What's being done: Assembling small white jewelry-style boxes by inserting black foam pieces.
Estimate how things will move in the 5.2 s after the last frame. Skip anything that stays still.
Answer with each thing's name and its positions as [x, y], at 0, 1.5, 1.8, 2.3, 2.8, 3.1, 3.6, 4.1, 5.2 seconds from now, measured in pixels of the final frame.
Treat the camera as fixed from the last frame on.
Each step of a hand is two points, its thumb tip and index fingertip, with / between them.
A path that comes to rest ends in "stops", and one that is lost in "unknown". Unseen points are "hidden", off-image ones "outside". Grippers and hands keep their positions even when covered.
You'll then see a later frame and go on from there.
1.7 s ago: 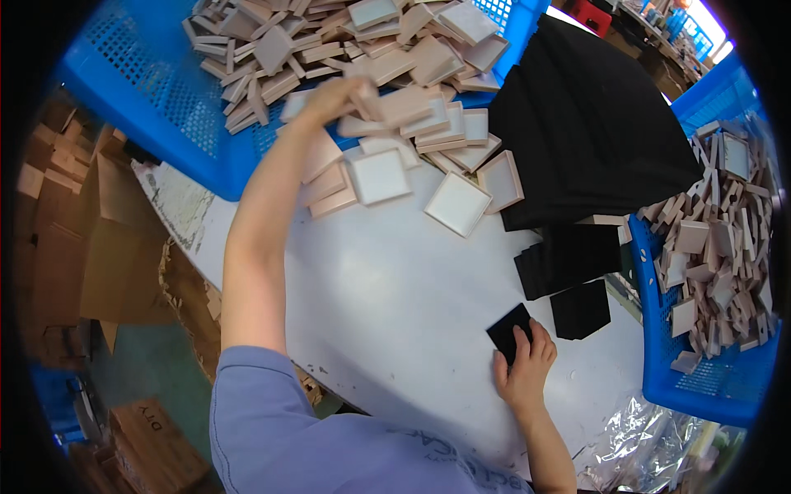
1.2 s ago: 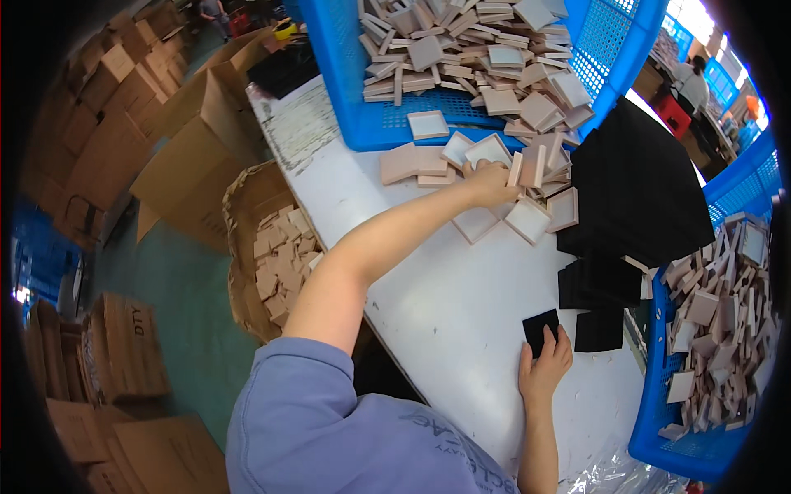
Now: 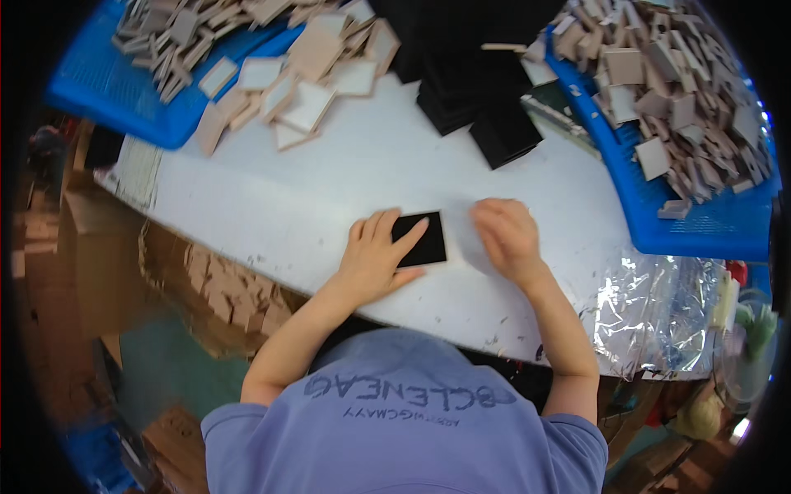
pale pink box lid: hidden [586, 124] [525, 215] [485, 225] [423, 243] [421, 244] [425, 244] hidden hidden
white box base: [307, 106] [307, 106] [307, 106] [307, 106] [307, 106] [307, 106] [311, 98] [435, 246] [436, 252]
black foam square: [506, 131] [506, 131] [506, 131] [506, 131] [506, 131] [506, 131] [499, 134] [538, 123] [435, 249]
left hand: [417, 272]/[422, 224] [410, 268]/[409, 221] [414, 268]/[406, 216] [405, 271]/[398, 223] [415, 273]/[422, 216] [403, 253]/[406, 193] [320, 124]/[309, 127] [425, 277]/[413, 261] [430, 281]/[426, 238]
right hand: [484, 222]/[479, 212] [592, 135]/[597, 136] [556, 208]/[539, 209] [478, 262]/[482, 205] [420, 281]/[414, 237] [419, 285]/[412, 237] [498, 138]/[509, 129] [548, 133]/[543, 136] [593, 196]/[590, 163]

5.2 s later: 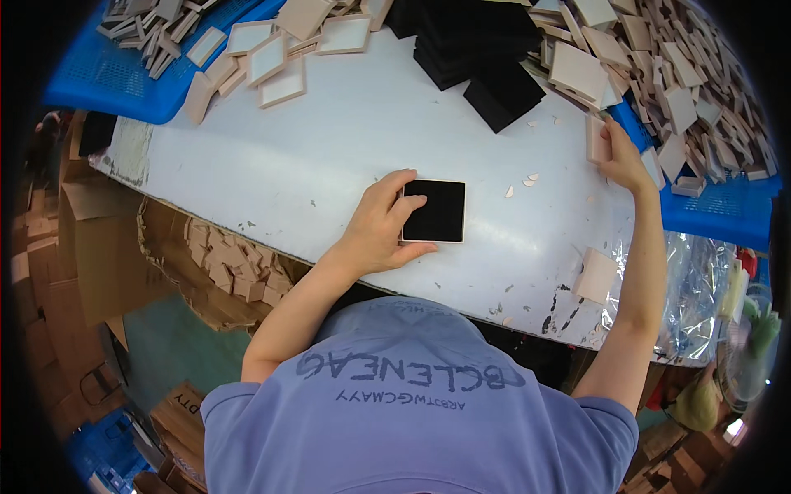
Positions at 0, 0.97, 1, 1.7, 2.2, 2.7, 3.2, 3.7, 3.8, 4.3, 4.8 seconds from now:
pale pink box lid: [598, 140] [424, 211] [424, 208] [476, 263] stops
white box base: [266, 58] [266, 58] [266, 58] [275, 63] [449, 205] [446, 202] [430, 217] [447, 212] stops
black foam square: [504, 94] [504, 94] [504, 94] [504, 94] [496, 85] [498, 88] [452, 206] [458, 211] [455, 214] [456, 214] [451, 208]
left hand: [429, 244]/[423, 197] [426, 247]/[425, 179] [425, 251]/[424, 178] [296, 75]/[278, 73] [437, 248]/[448, 221] [436, 239]/[446, 211] [432, 246]/[411, 169] [434, 248]/[452, 207] [436, 246]/[455, 210] [439, 249]/[451, 215] [436, 248]/[459, 226]
right hand: [603, 162]/[601, 127] [430, 252]/[420, 207] [430, 251]/[420, 206] [482, 104]/[492, 75] [479, 99]/[491, 84] [487, 85]/[495, 86] [439, 242]/[441, 236] [557, 99]/[572, 69] [561, 103]/[569, 72] [470, 206]/[473, 190] [482, 163]/[490, 143]

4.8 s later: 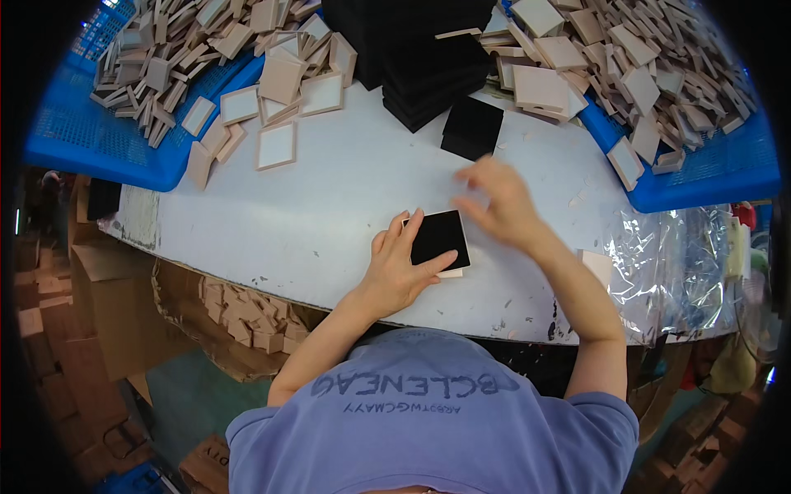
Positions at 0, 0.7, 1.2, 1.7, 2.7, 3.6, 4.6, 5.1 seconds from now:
pale pink box lid: [539, 86] [473, 192] [426, 242] [430, 239] hidden hidden hidden hidden
white box base: [276, 146] [276, 146] [276, 146] [276, 146] [446, 238] [446, 238] [441, 234] hidden
black foam square: [472, 125] [472, 125] [472, 125] [472, 125] [523, 104] [447, 236] [442, 232] hidden
pale pink box lid: hidden [541, 108] [541, 108] [541, 108] [541, 108] [549, 116] [507, 190] [443, 236]
left hand: [436, 279]/[452, 255] [431, 283]/[423, 239] [431, 281]/[433, 230] [376, 217]/[350, 166] [430, 273]/[443, 234] [436, 273]/[440, 225] [435, 265]/[421, 208] [437, 278]/[440, 216]
right hand: [465, 194]/[468, 174] [474, 229]/[485, 155] [424, 294]/[418, 229] [444, 256]/[444, 190] [524, 125]/[520, 124] [556, 136]/[539, 89] [506, 233]/[503, 170] [456, 281]/[432, 237]

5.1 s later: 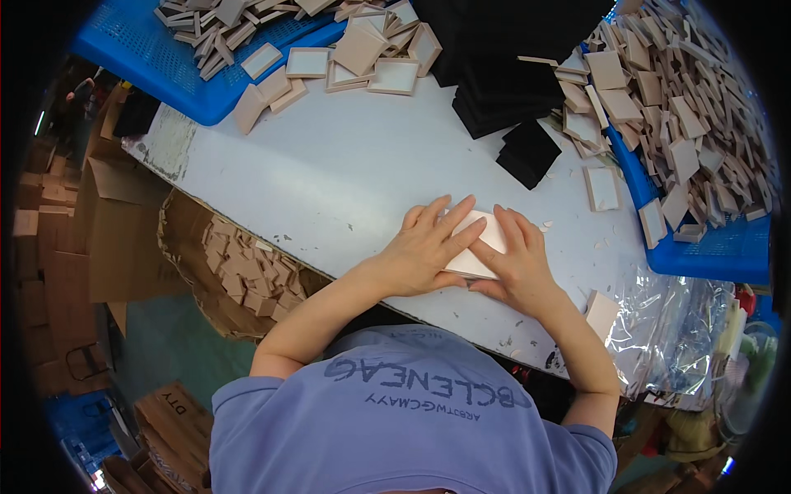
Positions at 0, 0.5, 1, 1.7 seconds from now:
white box base: [393, 77] [393, 77] [473, 223] [488, 247]
black foam square: [530, 148] [529, 146] [567, 141] [489, 245]
left hand: [458, 282]/[480, 223] [379, 106]/[374, 90] [452, 246]/[439, 239] [473, 286]/[487, 231]
right hand: [476, 289]/[468, 241] [527, 171]/[541, 149] [568, 178]/[570, 170] [568, 204]/[577, 189]

